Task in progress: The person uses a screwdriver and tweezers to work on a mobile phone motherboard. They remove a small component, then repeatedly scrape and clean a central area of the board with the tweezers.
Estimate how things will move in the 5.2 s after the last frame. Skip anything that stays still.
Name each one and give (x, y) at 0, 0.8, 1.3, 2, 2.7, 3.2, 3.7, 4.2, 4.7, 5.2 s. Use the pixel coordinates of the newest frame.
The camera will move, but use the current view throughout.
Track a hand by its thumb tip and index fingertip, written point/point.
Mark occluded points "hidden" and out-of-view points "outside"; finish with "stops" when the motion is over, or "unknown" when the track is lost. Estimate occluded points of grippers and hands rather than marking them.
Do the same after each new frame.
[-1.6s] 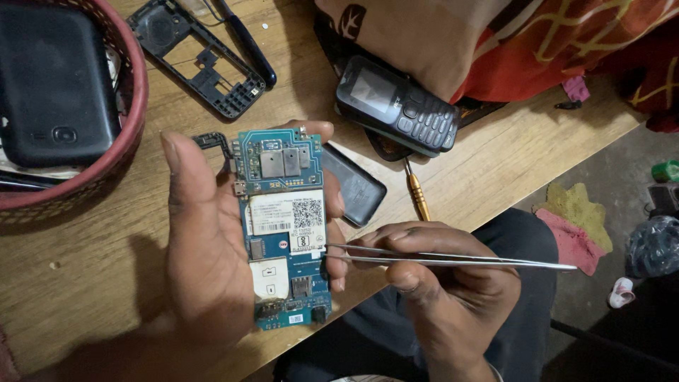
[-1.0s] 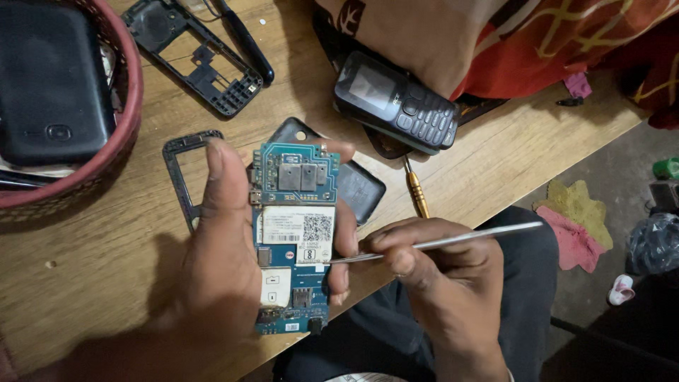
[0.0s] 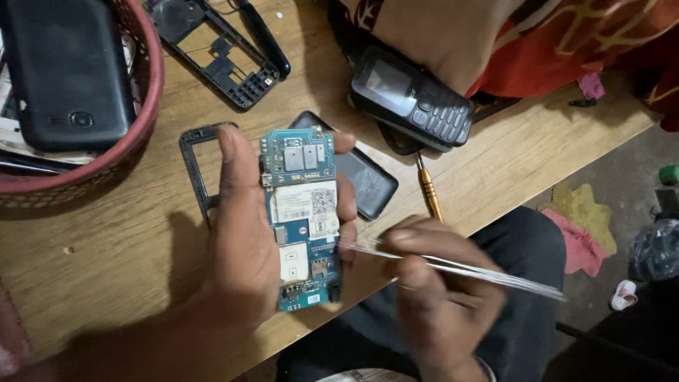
blue phone motherboard: (303, 220) (312, 226) (323, 239) (325, 235) (326, 248) (320, 240) (317, 234) (310, 225) stops
metal tweezers: (451, 267) (440, 269) (448, 257) (420, 257) (591, 226) (609, 225) (627, 224) (442, 267) (437, 263) (432, 265)
white QR code label sticker: (306, 207) (317, 211) (332, 222) (332, 216) (494, 187) (621, 193) hidden hidden hidden hidden
left hand: (214, 138)/(340, 145) (241, 126)/(364, 168) (285, 145)/(386, 184) (336, 235)/(376, 188) (301, 166)/(382, 178) (320, 214)/(372, 160) (301, 182)/(366, 147) (243, 133)/(350, 132) (243, 134)/(351, 142) (249, 137)/(360, 140)
right hand: (400, 260)/(393, 244) (394, 288)/(393, 248) (408, 254)/(408, 240) (357, 252)/(378, 232) (534, 190)/(550, 205) (645, 209)/(648, 188) (598, 221)/(613, 200) (403, 273)/(407, 251) (406, 261)/(421, 247) (412, 277)/(416, 254)

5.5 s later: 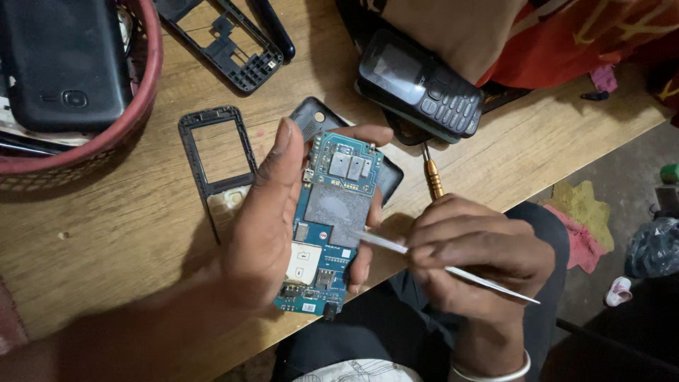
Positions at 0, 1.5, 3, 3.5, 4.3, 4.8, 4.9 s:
metal tweezers: (446, 267) (479, 276) (469, 263) (471, 261) (455, 241) (453, 238) (469, 240)
left hand: (269, 129)/(382, 137) (271, 138)/(379, 143) (264, 125)/(382, 133) (266, 119)/(379, 128) (271, 114)/(389, 145) (282, 120)/(397, 147) (281, 118)/(392, 146)
right hand: (423, 269)/(429, 253) (422, 259)/(424, 233) (425, 254)/(441, 241) (419, 251)/(438, 242) (424, 245)/(435, 236) (427, 244)/(435, 237) (439, 241)/(448, 237)

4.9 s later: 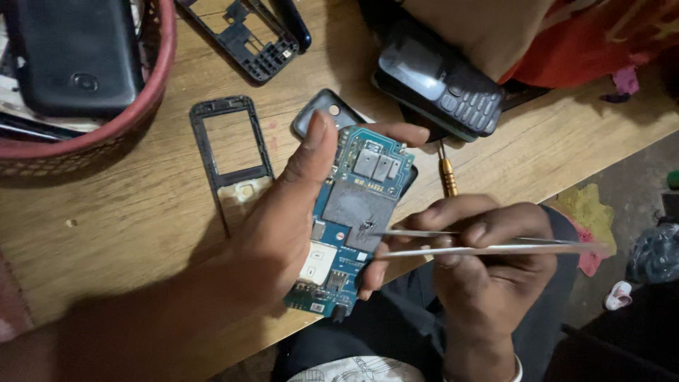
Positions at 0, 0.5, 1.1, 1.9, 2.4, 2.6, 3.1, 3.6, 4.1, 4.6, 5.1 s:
blue phone motherboard: (348, 223) (347, 220) (350, 224) (349, 227) (350, 227) (349, 228) (338, 210) stops
metal tweezers: (488, 246) (478, 244) (473, 252) (471, 258) (475, 261) (475, 264) (514, 258) (650, 227) (652, 196) (646, 202) (607, 228)
left hand: (304, 112)/(414, 146) (301, 114)/(407, 142) (309, 107)/(419, 146) (316, 110)/(423, 151) (318, 115)/(423, 155) (318, 112)/(425, 152) (288, 92)/(397, 128) (292, 89)/(397, 126) (294, 96)/(397, 130) stops
right hand: (458, 245)/(466, 241) (466, 252)/(455, 227) (461, 254)/(444, 237) (447, 270)/(446, 252) (447, 274)/(447, 258) (452, 274)/(447, 260) (488, 260)/(492, 250) (588, 264)/(619, 222) (645, 203)/(634, 190) (614, 196)/(627, 188) (651, 202)/(652, 188)

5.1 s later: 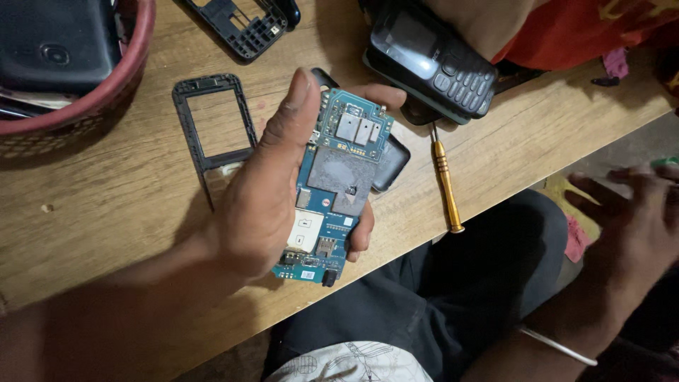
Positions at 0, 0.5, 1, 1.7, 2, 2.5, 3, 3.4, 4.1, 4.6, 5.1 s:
metal tweezers: (607, 210) (529, 259) (455, 273) (420, 247) (441, 244) (425, 262) (428, 259) (431, 255) (409, 237) (403, 232) (409, 219)
left hand: (286, 57)/(396, 106) (283, 69)/(391, 109) (270, 58)/(392, 99) (268, 66)/(390, 107) (268, 65)/(401, 105) (281, 79)/(395, 117) (282, 96)/(396, 116) (290, 87)/(402, 123) (265, 69)/(390, 106) (266, 71)/(391, 110) (261, 73)/(390, 112)
right hand: (648, 186)/(650, 172) (471, 228)/(482, 217) (393, 252)/(434, 232) (402, 243)/(412, 219) (412, 229)/(428, 221) (385, 249)/(400, 233) (387, 244)/(405, 228) (384, 238)/(401, 221) (386, 249)/(404, 233) (404, 253)/(406, 226) (407, 243)/(406, 219)

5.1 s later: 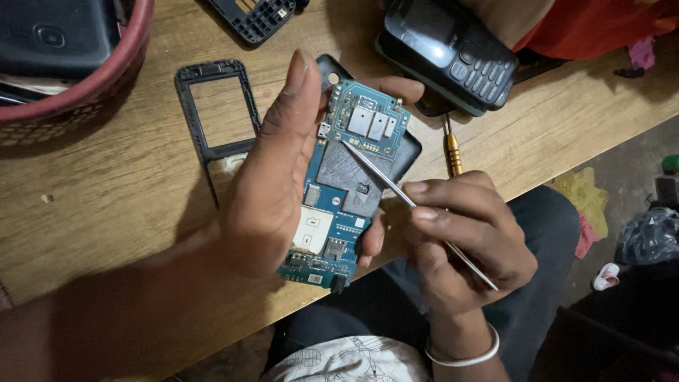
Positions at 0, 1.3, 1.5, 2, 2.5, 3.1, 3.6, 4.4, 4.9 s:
blue phone motherboard: (345, 186) (350, 194) (350, 192) (347, 189) (349, 177) (340, 171) (344, 178) stops
metal tweezers: (421, 215) (427, 219) (432, 216) (442, 223) (443, 213) (456, 187) (458, 186) (432, 192) (442, 184)
left hand: (270, 57)/(405, 103) (297, 54)/(427, 117) (286, 69)/(418, 112) (283, 58)/(417, 97) (275, 53)/(398, 74) (270, 40)/(394, 62) (286, 45)/(403, 85) (295, 48)/(405, 93) (295, 48)/(403, 96)
right hand: (419, 241)/(418, 215) (438, 242)/(429, 221) (434, 234)/(430, 217) (450, 225)/(447, 215) (450, 230)/(454, 215) (458, 200)/(466, 178) (452, 202)/(459, 185) (429, 200)/(443, 178) (433, 195)/(447, 176)

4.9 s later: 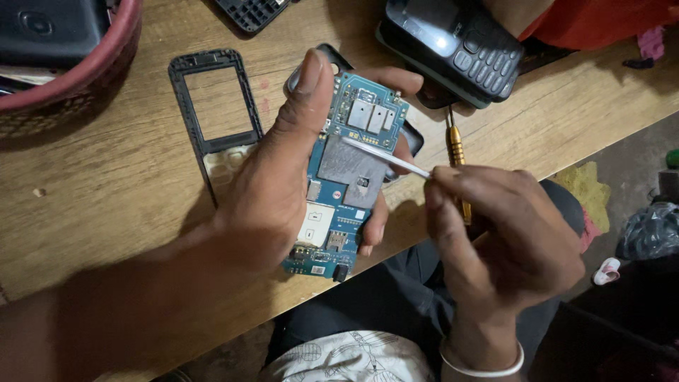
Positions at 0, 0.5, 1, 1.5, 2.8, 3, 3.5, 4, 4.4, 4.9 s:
blue phone motherboard: (346, 177) (341, 177) (329, 154) (321, 151) (311, 148) (315, 143) (332, 156) (337, 164) (336, 164) (340, 158)
metal tweezers: (443, 181) (430, 191) (377, 218) (363, 217) (385, 200) (406, 188) (451, 178) stops
left hand: (288, 38)/(403, 90) (280, 39)/(397, 83) (228, 40)/(364, 56) (207, 56)/(334, 68) (191, 21)/(338, 44) (196, 8)/(355, 44) outside/(392, 70) (280, 5)/(409, 92) (280, 6)/(412, 90) outside/(415, 76)
right hand: (434, 192)/(449, 173) (432, 194)/(442, 174) (377, 217)/(394, 198) (358, 221)/(374, 202) (373, 213)/(396, 195) (397, 190)/(414, 172) (445, 179)/(461, 161) (449, 193)/(461, 168) (449, 183)/(463, 160) (448, 184)/(461, 166)

